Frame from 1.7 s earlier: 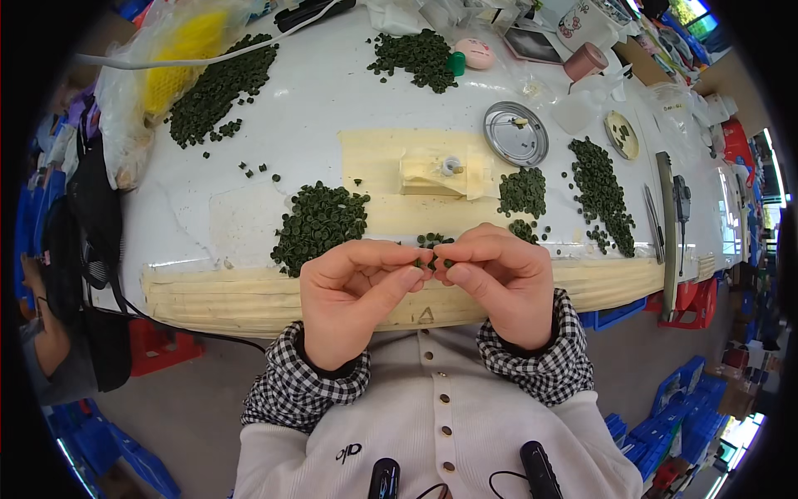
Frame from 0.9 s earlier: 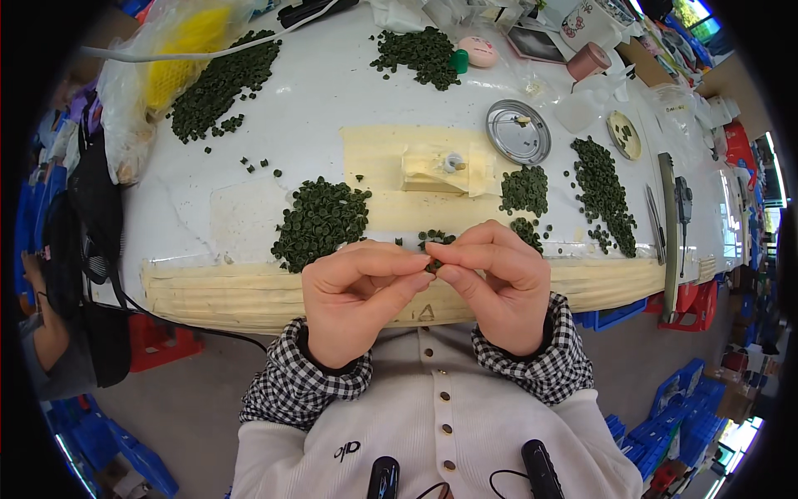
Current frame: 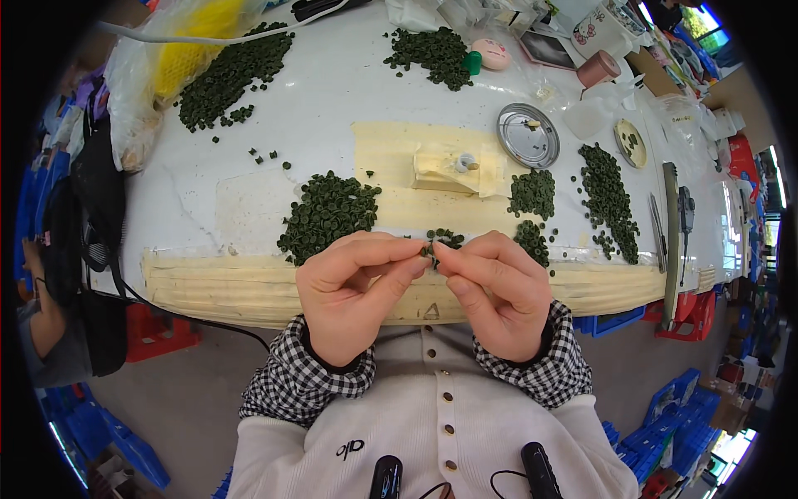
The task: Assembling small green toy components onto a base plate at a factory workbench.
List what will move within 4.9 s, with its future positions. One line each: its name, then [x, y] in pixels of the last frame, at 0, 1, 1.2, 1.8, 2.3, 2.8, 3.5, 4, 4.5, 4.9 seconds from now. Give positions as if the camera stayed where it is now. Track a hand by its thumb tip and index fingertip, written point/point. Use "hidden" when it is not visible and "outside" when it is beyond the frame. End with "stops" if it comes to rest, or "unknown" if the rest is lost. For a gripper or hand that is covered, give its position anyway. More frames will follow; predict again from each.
thin wooden glue stick: [468, 161] [468, 161] [468, 161] [508, 173] [441, 233] [469, 199] [477, 151] stops
right hand: [449, 279]/[439, 243] [448, 279]/[438, 247] [494, 226]/[500, 194] [535, 180]/[550, 161] [465, 227]/[466, 219] [485, 192]/[495, 184] [461, 270]/[447, 235] [446, 281]/[428, 241] [450, 279]/[434, 242] [539, 235]/[542, 225]

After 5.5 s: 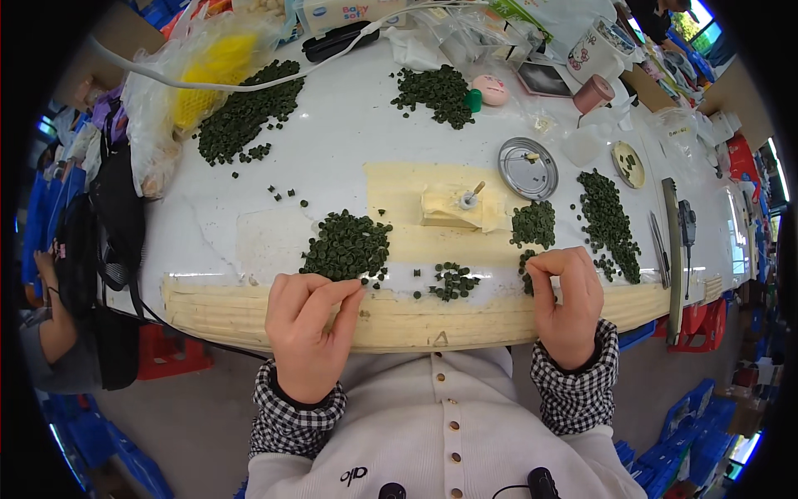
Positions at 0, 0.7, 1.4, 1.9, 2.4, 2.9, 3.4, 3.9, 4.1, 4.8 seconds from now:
small green toy component: [364, 282] [427, 305] [444, 284] [449, 284] [454, 287] [437, 276] stops
small green base plate: hidden [485, 286] [469, 287] [456, 282] [456, 286] hidden hidden hidden hidden hidden
left hand: [352, 295]/[351, 285] [417, 317]/[418, 302] [432, 295]/[439, 271] [435, 303]/[437, 280] [437, 304]/[442, 285] [425, 292]/[427, 268] [423, 289]/[428, 267] [422, 289]/[422, 275] [425, 293]/[426, 273] [426, 296]/[428, 276]
right hand: [532, 268]/[537, 261] [486, 298]/[471, 274] [478, 294]/[458, 273] [462, 286]/[450, 269] [460, 289]/[453, 264] [455, 302]/[448, 263] [450, 307]/[445, 269] [449, 309]/[445, 274] stops

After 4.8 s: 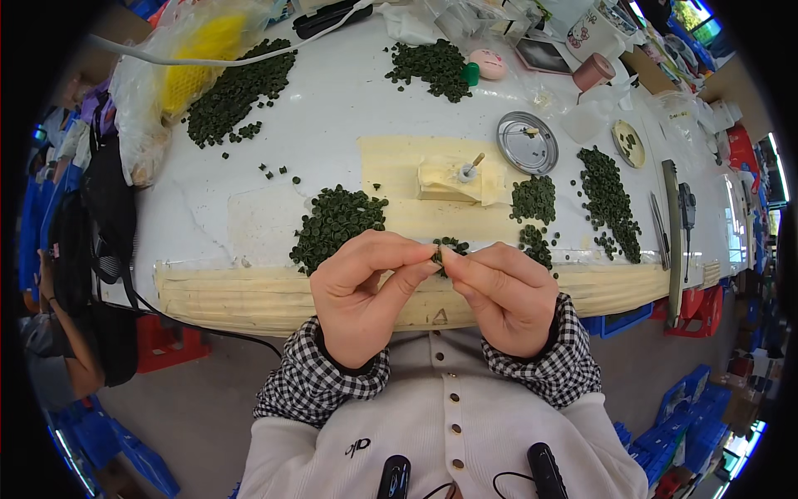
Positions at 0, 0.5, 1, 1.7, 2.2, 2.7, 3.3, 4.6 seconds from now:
thin wooden glue stick: [476, 161] [476, 161] [476, 161] [476, 161] [501, 201] [450, 239] [482, 160] [473, 160]
right hand: [454, 285]/[445, 251] [455, 288]/[446, 252] [456, 287]/[446, 249] [507, 172]/[511, 145] [517, 190]/[527, 177] [461, 234]/[468, 222] [495, 151]/[505, 146] [454, 265]/[454, 251]

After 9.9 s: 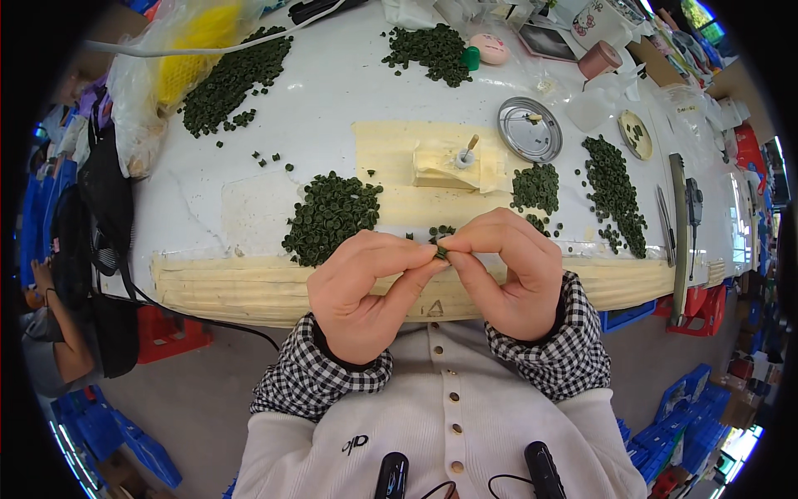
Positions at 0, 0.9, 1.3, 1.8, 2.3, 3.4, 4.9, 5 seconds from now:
small green toy component: [441, 252] [439, 252] [413, 245] hidden hidden hidden hidden hidden
left hand: [431, 265]/[426, 248] [425, 263]/[425, 243] [400, 254]/[403, 241] [363, 257]/[369, 235] [432, 279]/[429, 234] [476, 250]/[466, 245] [238, 108]/[227, 127] [226, 104]/[223, 128]
right hand: [455, 252]/[451, 240] [455, 251]/[450, 238] [491, 226]/[489, 210] [434, 284]/[447, 217] [459, 269]/[486, 216] [515, 253]/[527, 250] [524, 245]/[531, 241] [524, 243]/[532, 240]

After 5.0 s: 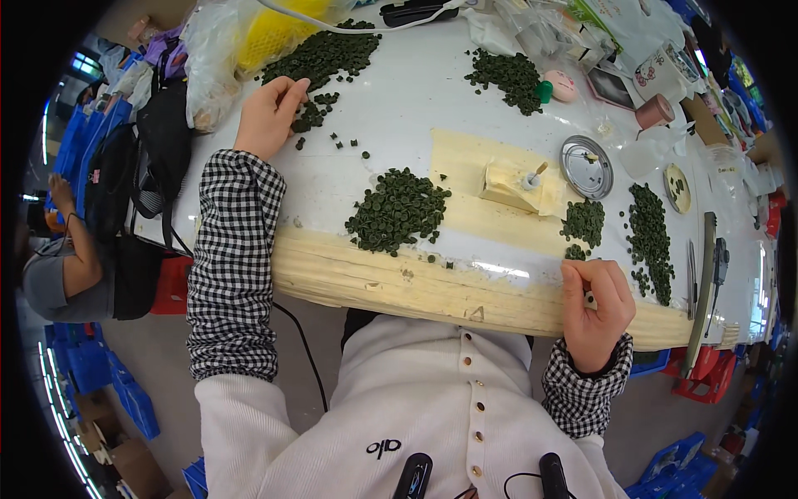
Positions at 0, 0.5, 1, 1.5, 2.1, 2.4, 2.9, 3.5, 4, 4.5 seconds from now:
left hand: [308, 82]/[299, 105] [305, 121]/[300, 116] [295, 132]/[290, 112] [377, 197]/[381, 180] [428, 296]/[454, 268] [405, 250]/[423, 227] [358, 149]/[365, 135] [315, 113]/[317, 102] [346, 207]/[352, 198] [331, 196]/[334, 189]

